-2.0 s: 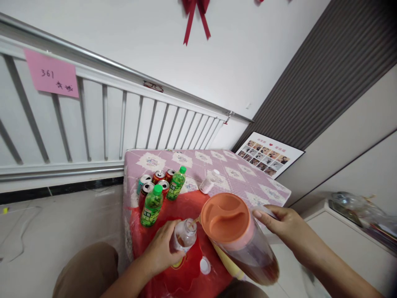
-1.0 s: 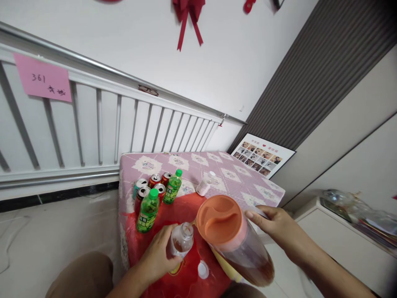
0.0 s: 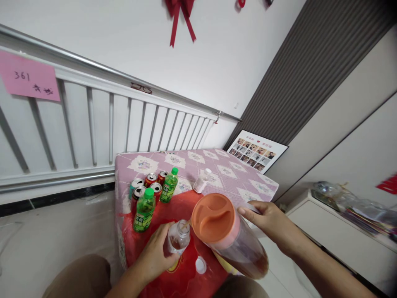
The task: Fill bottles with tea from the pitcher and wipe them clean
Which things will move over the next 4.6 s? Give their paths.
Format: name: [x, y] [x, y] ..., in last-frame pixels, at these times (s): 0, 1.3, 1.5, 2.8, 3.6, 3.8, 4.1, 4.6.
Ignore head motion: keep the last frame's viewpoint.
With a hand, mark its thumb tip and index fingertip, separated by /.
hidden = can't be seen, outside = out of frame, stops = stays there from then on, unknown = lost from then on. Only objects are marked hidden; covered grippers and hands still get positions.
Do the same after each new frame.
right hand: [236, 206]/[257, 219] [234, 207]/[248, 221] [235, 207]/[251, 221] [233, 207]/[251, 221] [234, 206]/[248, 221] [234, 207]/[249, 221] [234, 207]/[249, 220] [235, 206]/[254, 220]

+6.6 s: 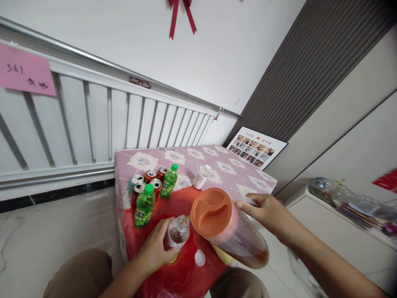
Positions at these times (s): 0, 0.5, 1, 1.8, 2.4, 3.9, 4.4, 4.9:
clear pitcher with orange lid: [230, 228] [229, 229] [230, 229] [228, 228] [228, 229] [214, 194] [198, 192] hidden
clear plastic bottle: [178, 233] [177, 233] [177, 233] [178, 233] [178, 233] [176, 237] stops
left hand: [174, 248]/[177, 219] [174, 248]/[177, 218] [173, 248]/[177, 218] [174, 248]/[177, 218] [174, 248]/[177, 218] [171, 249]/[172, 220] [171, 254]/[168, 223] [170, 250]/[171, 221]
right hand: [234, 201]/[252, 213] [234, 201]/[253, 213] [234, 201]/[254, 212] [232, 201]/[252, 213] [231, 202]/[249, 214] [240, 191]/[241, 203] [218, 191]/[217, 201] unknown

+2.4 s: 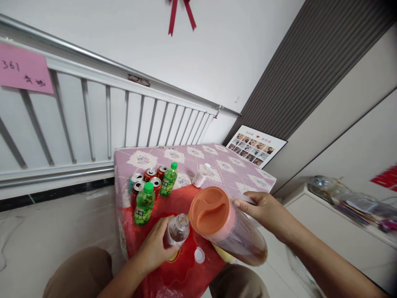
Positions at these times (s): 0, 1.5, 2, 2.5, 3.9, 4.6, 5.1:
clear pitcher with orange lid: [228, 227] [214, 191] [198, 189] hidden [196, 190] stops
clear plastic bottle: [177, 231] [176, 235] [176, 239] [176, 236] [179, 235] [179, 231] [177, 230]
white bottle cap: [199, 255] [199, 255] [199, 255] [199, 255] [207, 259] [201, 209] [186, 216]
left hand: [174, 246]/[177, 217] [171, 247]/[172, 218] [171, 252]/[168, 222] [170, 248]/[171, 219] [178, 246]/[177, 218] stops
right hand: [231, 200]/[248, 212] [239, 189]/[240, 201] [218, 189]/[217, 199] unknown

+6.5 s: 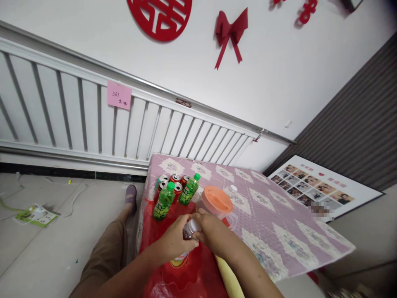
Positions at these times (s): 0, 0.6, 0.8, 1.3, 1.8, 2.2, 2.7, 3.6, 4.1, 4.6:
clear plastic bottle: [187, 237] [188, 236] [188, 237] [188, 238] [187, 237] [187, 237] [188, 239] [190, 244] [188, 248] [188, 248]
left hand: [193, 243]/[194, 220] [194, 241]/[196, 226] [195, 242]/[196, 224] [194, 242]/[196, 226] [193, 241]/[195, 230] [191, 241]/[196, 227] [191, 241]/[196, 228] [195, 244]/[195, 230] [192, 243]/[193, 228] [192, 244]/[192, 227]
right hand: [197, 235]/[192, 229] [195, 233]/[190, 226] [197, 234]/[189, 230] [191, 231]/[182, 231] [192, 232]/[192, 228] [191, 234]/[192, 216] [190, 231]/[193, 223] [192, 238]/[194, 223] [232, 265]/[240, 252] unknown

